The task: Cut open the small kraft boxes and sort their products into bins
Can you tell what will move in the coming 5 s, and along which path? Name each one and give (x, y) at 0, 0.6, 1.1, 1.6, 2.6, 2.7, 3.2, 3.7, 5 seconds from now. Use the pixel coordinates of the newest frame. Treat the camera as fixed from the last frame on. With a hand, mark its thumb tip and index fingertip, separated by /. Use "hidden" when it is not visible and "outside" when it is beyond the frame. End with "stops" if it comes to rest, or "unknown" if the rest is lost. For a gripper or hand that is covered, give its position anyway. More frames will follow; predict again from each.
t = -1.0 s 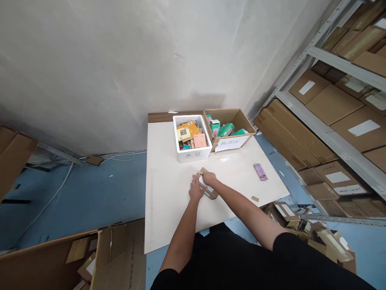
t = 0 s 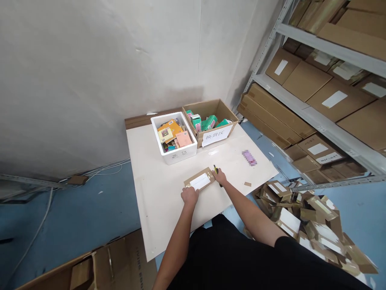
small kraft box with white label: (199, 180) (200, 180) (201, 180) (200, 180) (214, 180) (214, 180) (215, 174) (214, 174) (216, 177)
yellow and black utility knife: (217, 173) (219, 177) (220, 178) (219, 174) (226, 168) (228, 175) (229, 162) (234, 171) (241, 172)
left hand: (197, 189)/(192, 188) (199, 190)/(199, 180) (199, 190)/(199, 180) (199, 190)/(199, 180) (204, 187)/(208, 178) (208, 187)/(213, 175) (216, 183)/(212, 176) (215, 182)/(211, 176) (213, 180)/(207, 176)
right hand: (213, 171)/(216, 173) (212, 170)/(215, 178) (214, 171)/(218, 179) (212, 173)/(218, 179) (221, 170)/(225, 170) (221, 179)/(227, 177) (225, 160)/(227, 163) (227, 167)/(231, 172) (219, 173)/(219, 168)

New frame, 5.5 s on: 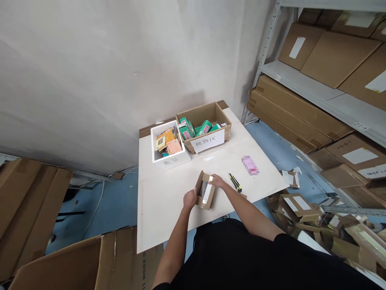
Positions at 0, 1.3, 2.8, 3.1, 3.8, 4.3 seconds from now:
small kraft box with white label: (204, 190) (206, 191) (204, 184) (204, 182) (167, 194) (170, 192)
translucent white wrapping sheet: hidden (208, 194) (208, 187) (205, 188) (201, 181) (204, 178)
left hand: (196, 189)/(197, 195) (204, 202)/(205, 208) (213, 198)/(209, 198) (213, 197)/(209, 196) (170, 209)/(169, 204) (203, 193)/(204, 183)
right hand: (208, 183)/(209, 177) (213, 186)/(211, 186) (207, 190)/(203, 177) (206, 185)/(202, 182) (207, 177)/(205, 167) (218, 186)/(217, 177)

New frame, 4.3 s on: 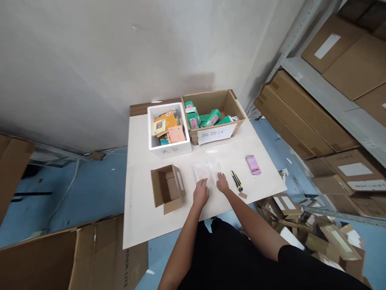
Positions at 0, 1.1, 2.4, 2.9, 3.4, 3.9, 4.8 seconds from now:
translucent white wrapping sheet: (207, 173) (215, 181) (218, 181) (213, 184) (209, 183) stops
flat pink product packet: hidden hidden hidden (216, 169) (216, 173) (218, 172) (208, 155)
left hand: (206, 190)/(207, 178) (208, 187)/(209, 177) (209, 186)/(210, 176) (197, 199)/(193, 189) unknown
right hand: (219, 182)/(218, 172) (228, 190)/(234, 178) (224, 193)/(222, 181) (224, 186)/(222, 175) (221, 193)/(215, 181) (223, 190)/(217, 178) (226, 164)/(223, 152)

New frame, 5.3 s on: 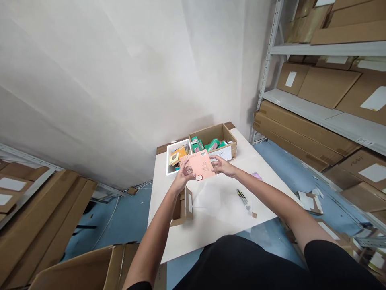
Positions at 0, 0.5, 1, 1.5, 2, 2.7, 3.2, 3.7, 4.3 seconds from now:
flat pink product packet: (200, 165) (200, 153) (201, 157) (191, 165) (176, 157) stops
left hand: (196, 174)/(189, 158) (202, 164)/(198, 154) (195, 166)/(190, 158) (180, 172)/(178, 164) (159, 165)/(155, 161) (204, 197)/(203, 190) (219, 219)/(219, 208) (197, 214)/(201, 209) (181, 225)/(181, 216)
right hand: (212, 170)/(208, 159) (206, 166)/(201, 155) (204, 164)/(202, 155) (192, 165)/(193, 159) (178, 158)/(180, 151) (230, 209)/(230, 201) (230, 214)/(231, 207) (210, 194)/(212, 193) unknown

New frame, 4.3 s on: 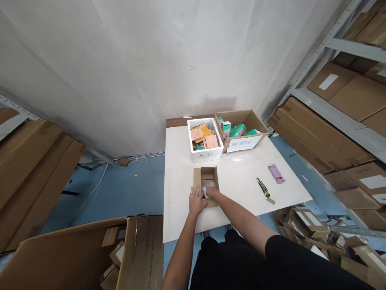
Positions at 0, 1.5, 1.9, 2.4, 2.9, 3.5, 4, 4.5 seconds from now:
small kraft box with white label: (206, 184) outside hidden hidden hidden hidden hidden hidden
left hand: (206, 203)/(204, 194) outside outside (313, 203)/(321, 192) (199, 225)/(195, 210) outside outside outside

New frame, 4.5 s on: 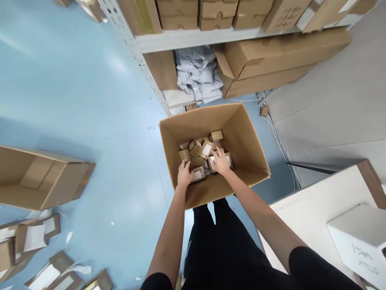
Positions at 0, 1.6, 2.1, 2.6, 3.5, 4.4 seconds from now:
flat taped kraft box with white label: hidden (220, 162) (217, 153) (223, 143) (347, 282) (319, 271)
left hand: (192, 171)/(190, 162) (214, 161)/(213, 159) (211, 158)/(205, 151) unknown
right hand: (214, 162)/(211, 151) (225, 164)/(227, 160) (224, 153)/(223, 149) (235, 152)/(234, 134) outside (297, 277)/(317, 279)

